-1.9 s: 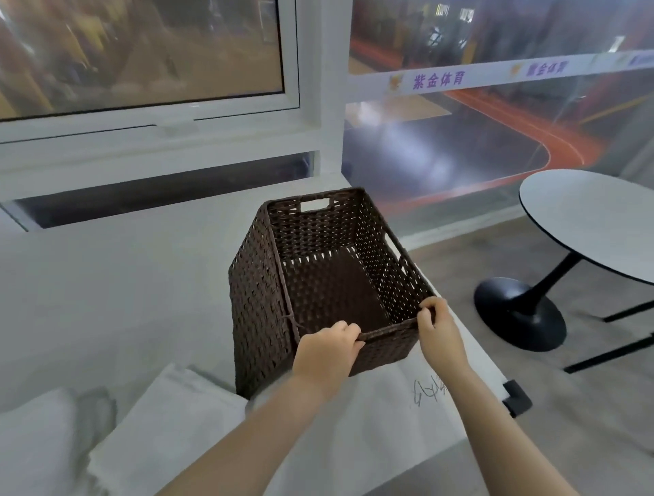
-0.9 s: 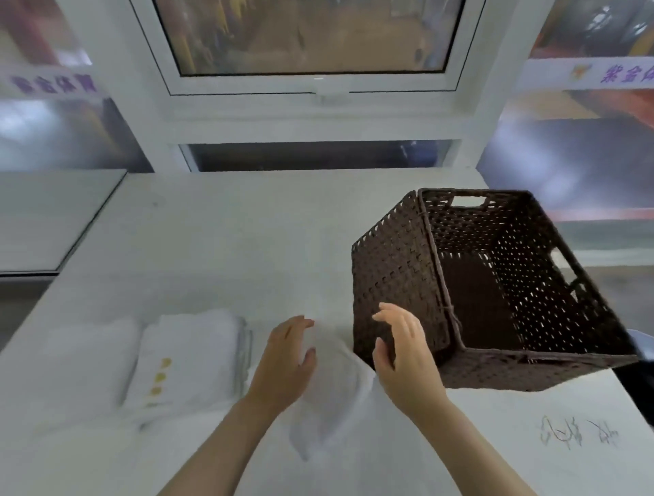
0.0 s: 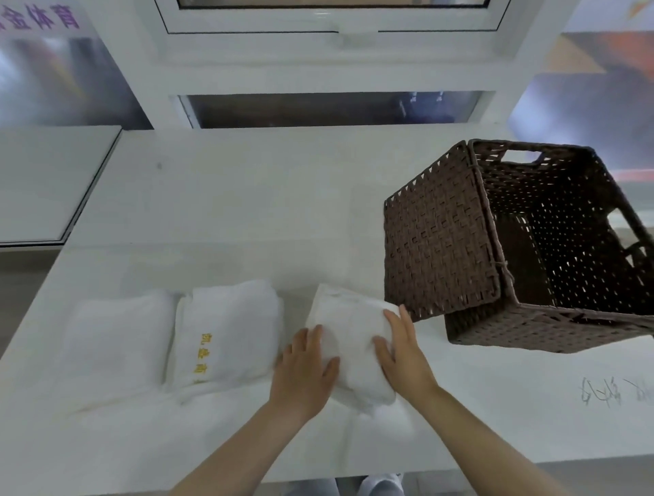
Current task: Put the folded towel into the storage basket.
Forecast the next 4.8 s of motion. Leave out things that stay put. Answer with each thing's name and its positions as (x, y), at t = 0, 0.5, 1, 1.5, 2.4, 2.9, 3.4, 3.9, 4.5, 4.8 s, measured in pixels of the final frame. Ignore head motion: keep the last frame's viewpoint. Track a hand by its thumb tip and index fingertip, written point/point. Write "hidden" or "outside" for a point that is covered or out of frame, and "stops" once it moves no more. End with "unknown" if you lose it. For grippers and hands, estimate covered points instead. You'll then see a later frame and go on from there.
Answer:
stack of folded white towels: (353, 343) (353, 343) (355, 344) (356, 342) (416, 243) (600, 165) (606, 182) (542, 199) (508, 206) (517, 206)
left hand: (335, 353)/(316, 321) (333, 335)/(297, 314) (330, 326)/(295, 330) (336, 326)/(308, 328) (367, 241)/(309, 213) (535, 155)/(451, 135) (572, 178)/(503, 159) (515, 202)/(481, 176) (479, 214)/(466, 188) (514, 179)/(506, 148)
right hand: (377, 337)/(386, 310) (388, 334)/(407, 322) (387, 344)/(377, 343) (393, 338)/(372, 342) (469, 228)/(435, 234) outside/(636, 134) (647, 191)/(648, 159) (581, 207)/(575, 185) (538, 212)/(533, 200) (529, 197)/(539, 195)

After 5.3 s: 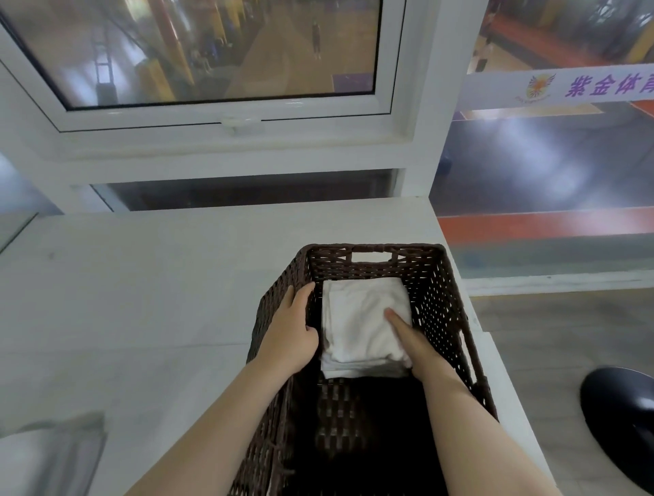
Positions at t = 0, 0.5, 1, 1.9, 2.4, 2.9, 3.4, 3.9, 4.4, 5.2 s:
stack of folded white towels: (365, 324) (353, 325) (361, 322) (350, 326) stops
folded white towels with gold lettering: (46, 460) (46, 460) (46, 460) (46, 460) (46, 460) (55, 471) (57, 467) (20, 485) stops
left hand: (305, 327)/(314, 280) (310, 329)/(312, 279) (310, 328)/(312, 282) (166, 423)/(170, 385) outside outside outside outside outside outside
right hand: (380, 308)/(380, 328) (370, 308)/(396, 317) (336, 369)/(340, 326) (214, 405)/(220, 343) outside/(32, 470) outside outside/(37, 480) outside outside outside

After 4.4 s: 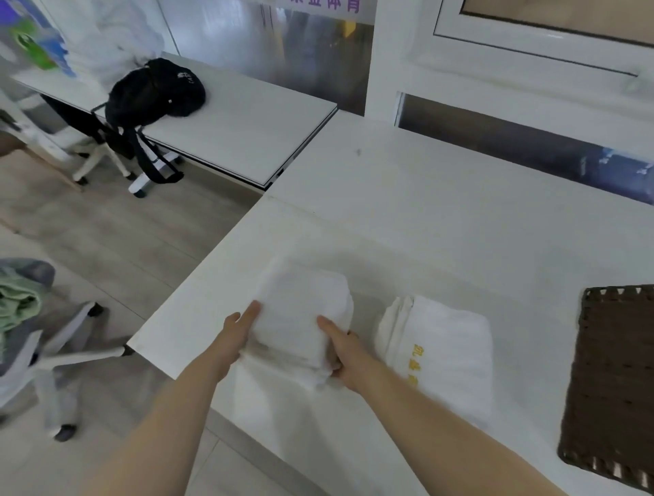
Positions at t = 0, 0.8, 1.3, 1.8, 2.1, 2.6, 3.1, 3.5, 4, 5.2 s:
stack of folded white towels: (298, 319) (291, 338) (353, 341) outside outside outside outside outside outside outside
left hand: (257, 298)/(244, 314) (255, 337)/(259, 345) (300, 332)/(326, 349) outside/(619, 367) outside outside outside outside outside outside
right hand: (312, 316)/(325, 331) (314, 324)/(322, 337) (406, 316)/(387, 323) outside outside outside outside outside outside outside

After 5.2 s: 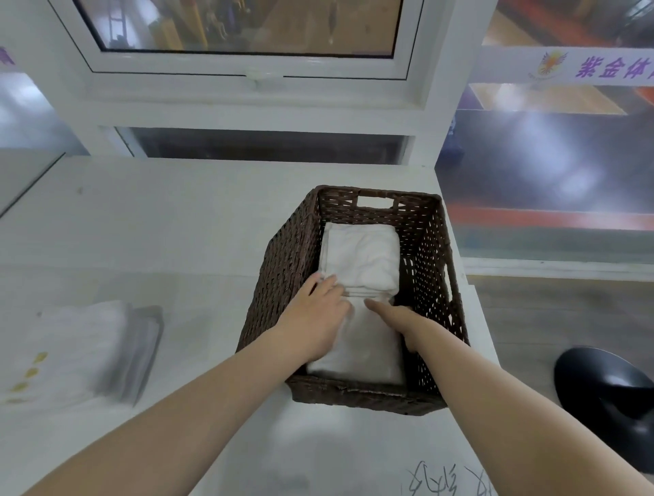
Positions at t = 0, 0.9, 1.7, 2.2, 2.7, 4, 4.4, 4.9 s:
stack of folded white towels: (361, 258) (361, 258) (352, 253) (347, 251) (341, 250) stops
folded white towels with gold lettering: (82, 353) (82, 353) (82, 353) (82, 353) (82, 353) (54, 355) outside outside
left hand: (331, 315)/(346, 293) (312, 298)/(319, 258) (318, 301)/(318, 254) (316, 301)/(317, 259) (167, 361)/(169, 326) (12, 394)/(19, 370) outside outside
right hand: (364, 299)/(395, 311) (402, 275)/(397, 291) (365, 246)/(374, 254) (353, 258)/(371, 232) (221, 325)/(219, 294) (49, 360)/(96, 352) outside/(12, 337) outside

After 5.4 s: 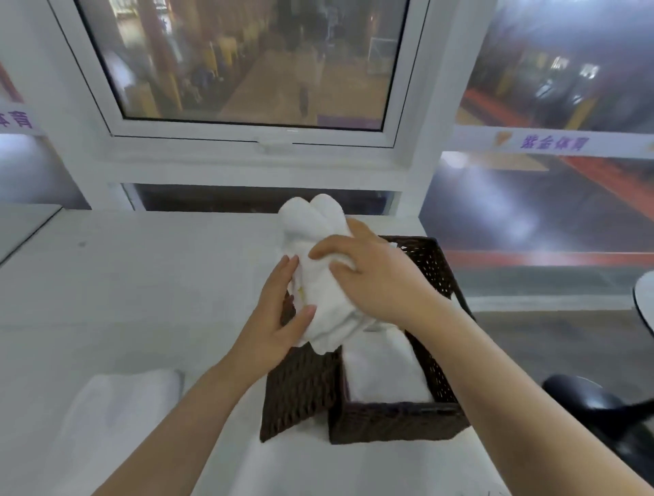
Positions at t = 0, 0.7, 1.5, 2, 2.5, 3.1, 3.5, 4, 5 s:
folded white towels with gold lettering: (325, 274) (429, 272) (416, 282) (414, 290) (407, 289) (405, 294) (410, 294) (414, 296) (408, 289)
left hand: (315, 301)/(295, 256) (426, 298)/(417, 253) (416, 318)/(405, 286) (395, 302)/(391, 284) (388, 309)/(384, 288) (387, 310)/(378, 288) (381, 311)/(369, 290) (381, 313)/(369, 290) (393, 317)/(387, 294)
right hand: (335, 257)/(313, 254) (441, 253)/(424, 235) (421, 282)/(412, 267) (418, 294)/(407, 278) (412, 295)/(405, 273) (410, 300)/(402, 279) (383, 309)/(383, 286) (397, 312)/(387, 279) (400, 306)/(403, 276)

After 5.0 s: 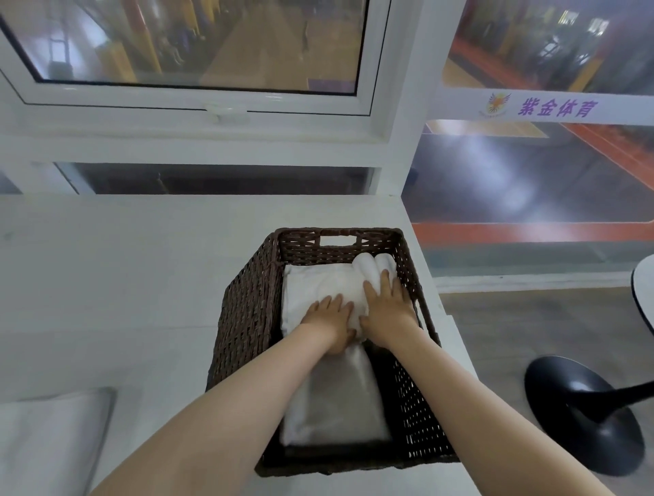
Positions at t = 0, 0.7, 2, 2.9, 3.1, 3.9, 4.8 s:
folded white towels: (51, 445) (51, 445) (60, 447) (83, 450) (110, 429) (367, 299) (404, 363)
left hand: (354, 326)/(349, 297) (164, 412)/(174, 372) outside outside outside/(33, 481) (355, 385)/(339, 295) (397, 438)/(401, 347)
right hand: (362, 312)/(368, 276) (272, 389)/(267, 354) (29, 467)/(45, 475) (15, 494)/(60, 442) (41, 480)/(82, 421) (374, 325)/(390, 313) (401, 353)/(416, 355)

